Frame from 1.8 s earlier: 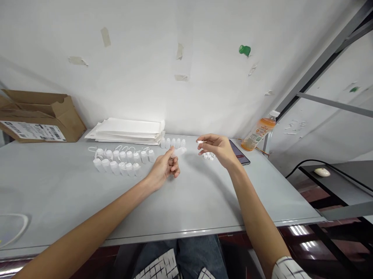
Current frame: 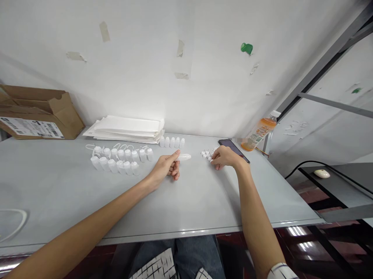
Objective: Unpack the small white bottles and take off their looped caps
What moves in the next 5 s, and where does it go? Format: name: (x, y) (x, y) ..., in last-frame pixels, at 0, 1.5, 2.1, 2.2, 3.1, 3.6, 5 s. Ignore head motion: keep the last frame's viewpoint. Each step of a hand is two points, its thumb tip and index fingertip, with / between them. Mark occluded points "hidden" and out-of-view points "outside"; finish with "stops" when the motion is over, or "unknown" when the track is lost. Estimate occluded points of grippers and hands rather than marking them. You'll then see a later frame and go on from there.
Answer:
left hand: (181, 149)/(175, 167) (180, 154)/(180, 157) (183, 155)/(181, 156) (183, 155)/(181, 157) (183, 155)/(181, 165) (186, 158)/(180, 167) (187, 159)/(182, 168)
right hand: (214, 166)/(213, 164) (181, 154)/(182, 155) (184, 160)/(186, 163) (186, 161)/(188, 163) (202, 148)/(202, 149) (224, 145)/(221, 146) (223, 145)/(222, 149)

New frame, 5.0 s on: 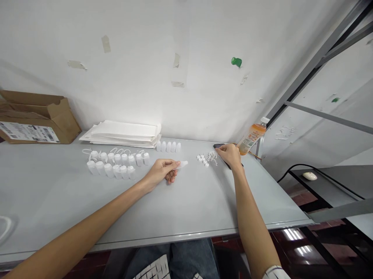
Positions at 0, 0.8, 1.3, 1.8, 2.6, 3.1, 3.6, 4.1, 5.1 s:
small white plastic bottle: (182, 164) (176, 157) (186, 155) (183, 148) stops
small white plastic bottle: (146, 159) (146, 159) (146, 159) (146, 159) (146, 159) (146, 159) (146, 158) (154, 159) (169, 161)
white looped cap: (146, 155) (146, 155) (146, 155) (146, 155) (146, 155) (146, 155) (145, 153) (154, 155) (171, 159)
left hand: (183, 163)/(177, 171) (176, 154)/(176, 165) (175, 155)/(178, 164) (175, 156)/(178, 164) (175, 157)/(177, 165) (123, 125)/(133, 133) (132, 128)/(139, 137) (176, 163)/(175, 162) (172, 160)/(172, 161)
right hand: (217, 149)/(217, 153) (181, 153)/(182, 155) (187, 152)/(187, 151) (185, 148)/(183, 144) (186, 149)/(185, 145) (162, 148)/(160, 148) (150, 152)/(146, 154) (173, 157)/(174, 159) (177, 160)/(172, 160)

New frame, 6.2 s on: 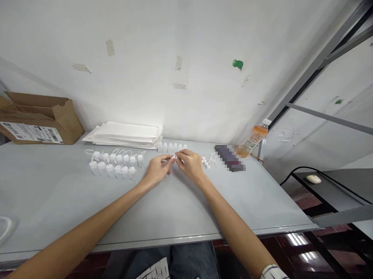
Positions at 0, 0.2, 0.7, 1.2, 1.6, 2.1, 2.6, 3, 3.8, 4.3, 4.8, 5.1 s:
white looped cap: (174, 157) (175, 159) (175, 160) (175, 158) (178, 158) (179, 156) (180, 158) (179, 159) (181, 157) stops
left hand: (176, 158)/(175, 157) (177, 159)/(176, 159) (175, 162)/(176, 159) (177, 159)/(172, 158) (179, 158)/(172, 160) (180, 162)/(178, 157) (178, 163)/(177, 168) (178, 161)/(174, 169) (175, 157)/(174, 166) (175, 156)/(177, 165) (176, 158)/(174, 166) (175, 157)/(177, 167)
right hand: (179, 156)/(175, 156) (184, 153)/(179, 152) (184, 153)/(177, 152) (180, 151)/(181, 159) (177, 151)/(181, 161) (180, 150)/(186, 160) (177, 153)/(185, 162) (176, 153)/(185, 162) (179, 158)/(181, 157) (180, 156)/(178, 156) (179, 158)/(181, 157) (182, 156)/(183, 155)

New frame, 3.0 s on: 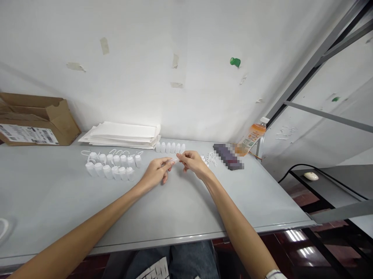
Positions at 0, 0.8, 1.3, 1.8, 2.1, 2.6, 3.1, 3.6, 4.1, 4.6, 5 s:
white looped cap: (177, 159) (178, 157) (178, 157) (178, 157) (179, 156) (211, 149) (212, 164) (208, 169) stops
right hand: (174, 153)/(183, 162) (177, 158)/(178, 157) (177, 156)/(176, 156) (176, 157)/(179, 157) (179, 155)/(181, 154) (208, 150)/(209, 147) (211, 167)/(214, 166) (210, 173)/(210, 171) (208, 172)/(211, 171) (208, 156)/(213, 163) (182, 154)/(181, 158)

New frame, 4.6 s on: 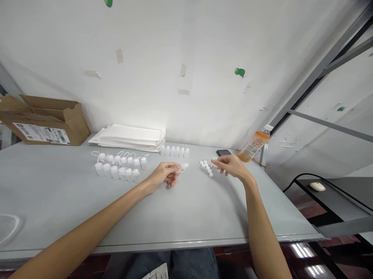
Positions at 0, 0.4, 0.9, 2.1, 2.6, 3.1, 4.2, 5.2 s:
small white plastic bottle: (182, 167) (180, 163) (181, 165) (183, 163) (185, 165) (186, 167) (182, 167) (199, 156)
left hand: (182, 165)/(180, 173) (178, 159)/(180, 170) (180, 160)/(179, 172) (182, 159)/(180, 172) (184, 164)/(181, 174) (185, 166)/(182, 175) (184, 167)/(183, 170) (182, 169)/(184, 166)
right hand: (212, 162)/(217, 168) (187, 158)/(185, 162) (186, 165)/(186, 169) (204, 155)/(199, 156) (225, 154)/(223, 154) (223, 166)/(221, 165) (183, 165)/(182, 169) (196, 155)/(197, 156)

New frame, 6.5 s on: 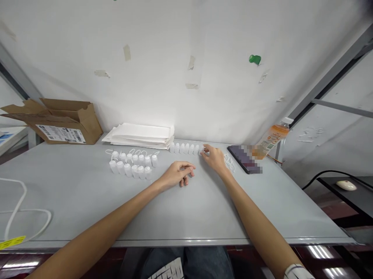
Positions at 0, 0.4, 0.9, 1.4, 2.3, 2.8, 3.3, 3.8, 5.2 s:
small white plastic bottle: (154, 161) (154, 161) (154, 161) (154, 161) (189, 166) (184, 173) (183, 168) (183, 161) (182, 160)
white looped cap: (154, 157) (154, 157) (154, 157) (154, 157) (187, 161) (185, 165) (185, 159) (185, 157) (184, 157)
left hand: (194, 167)/(196, 170) (196, 168)/(195, 172) (175, 147)/(176, 148) (158, 148)/(151, 150) (188, 159)/(188, 162) (188, 157)/(186, 160) (188, 158)/(185, 157) (188, 159)/(188, 159) (189, 161)/(185, 154)
right hand: (204, 153)/(202, 146) (203, 153)/(202, 145) (203, 153)/(204, 143) (205, 150)/(205, 142) (203, 147)/(199, 145) (192, 155)/(190, 155) (190, 158)/(189, 160) (190, 155)/(186, 153) (194, 160)/(189, 160)

